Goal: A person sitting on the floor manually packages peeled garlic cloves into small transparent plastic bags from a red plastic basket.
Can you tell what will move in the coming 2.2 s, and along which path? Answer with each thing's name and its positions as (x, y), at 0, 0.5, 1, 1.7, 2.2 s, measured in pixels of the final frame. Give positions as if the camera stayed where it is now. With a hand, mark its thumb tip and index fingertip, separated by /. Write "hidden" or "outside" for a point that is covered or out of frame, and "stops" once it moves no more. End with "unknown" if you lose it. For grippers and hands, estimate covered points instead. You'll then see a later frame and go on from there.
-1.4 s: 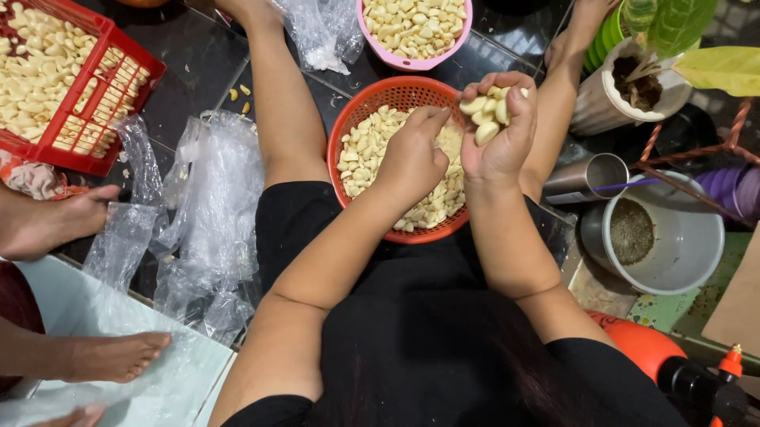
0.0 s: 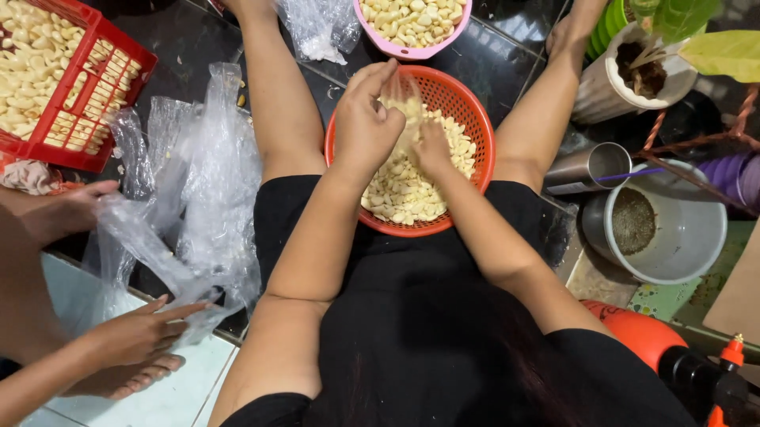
left hand: (388, 114)/(395, 66) (378, 118)/(386, 69) (377, 124)/(387, 75) (376, 131)/(388, 78) (382, 137)/(395, 89)
right hand: (410, 142)/(418, 118) (373, 191)/(385, 152) (388, 183)/(388, 161) (397, 179)/(403, 166) (423, 147)/(425, 139)

